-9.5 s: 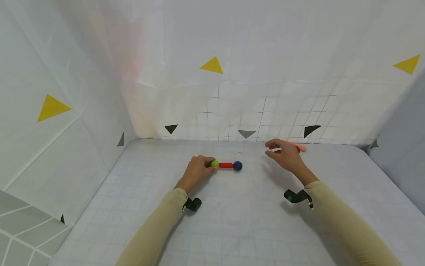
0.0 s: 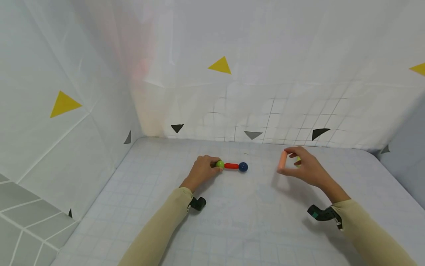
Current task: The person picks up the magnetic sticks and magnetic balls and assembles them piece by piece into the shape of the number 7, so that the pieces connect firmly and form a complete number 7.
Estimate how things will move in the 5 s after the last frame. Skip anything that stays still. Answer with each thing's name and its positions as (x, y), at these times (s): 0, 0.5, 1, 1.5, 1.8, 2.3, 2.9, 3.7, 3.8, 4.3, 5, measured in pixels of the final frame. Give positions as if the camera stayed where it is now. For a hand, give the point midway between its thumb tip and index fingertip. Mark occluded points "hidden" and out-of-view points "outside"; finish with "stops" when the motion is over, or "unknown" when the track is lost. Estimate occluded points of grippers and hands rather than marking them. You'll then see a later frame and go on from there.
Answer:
long peach magnetic stick: (282, 161) (277, 164) (271, 166) (265, 169) (262, 171) (256, 174) (251, 176) (245, 179) (245, 180) (242, 181) (241, 182)
right hand: (285, 160) (280, 163) (274, 166) (268, 168) (264, 170) (259, 173) (254, 175) (247, 179) (247, 179) stops

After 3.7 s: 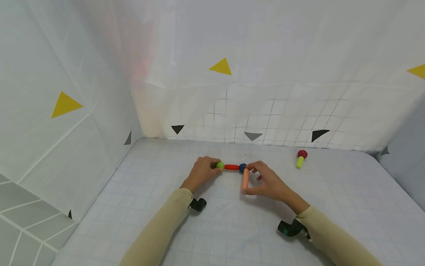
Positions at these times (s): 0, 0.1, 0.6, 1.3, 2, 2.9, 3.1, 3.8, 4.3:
left hand: (227, 167) (227, 167) (227, 167) (227, 167) (227, 167) (236, 169) (242, 176) (246, 180) (246, 179)

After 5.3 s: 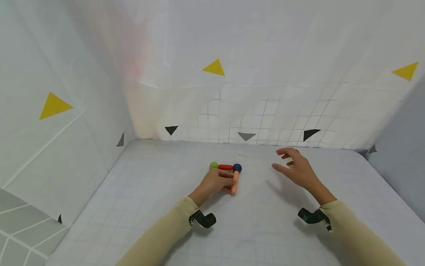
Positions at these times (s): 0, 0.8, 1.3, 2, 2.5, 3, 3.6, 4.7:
red magnetic ball: (294, 153) (294, 153) (294, 153) (294, 153) (293, 153) (288, 153) (283, 152) (283, 152)
right hand: (279, 159) (296, 159) (299, 160) (296, 162) (296, 163) (296, 164) (294, 164) (289, 164)

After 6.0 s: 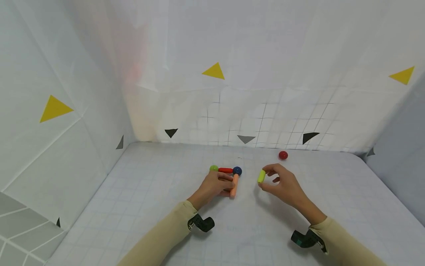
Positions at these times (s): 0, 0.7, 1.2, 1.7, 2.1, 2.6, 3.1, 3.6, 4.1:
short lime-yellow magnetic stick: (261, 177) (251, 185) (245, 191) (241, 195) (238, 199) (235, 203) (233, 204) stops
right hand: (265, 177) (255, 186) (248, 192) (245, 196) (242, 199) (239, 203) (237, 204) stops

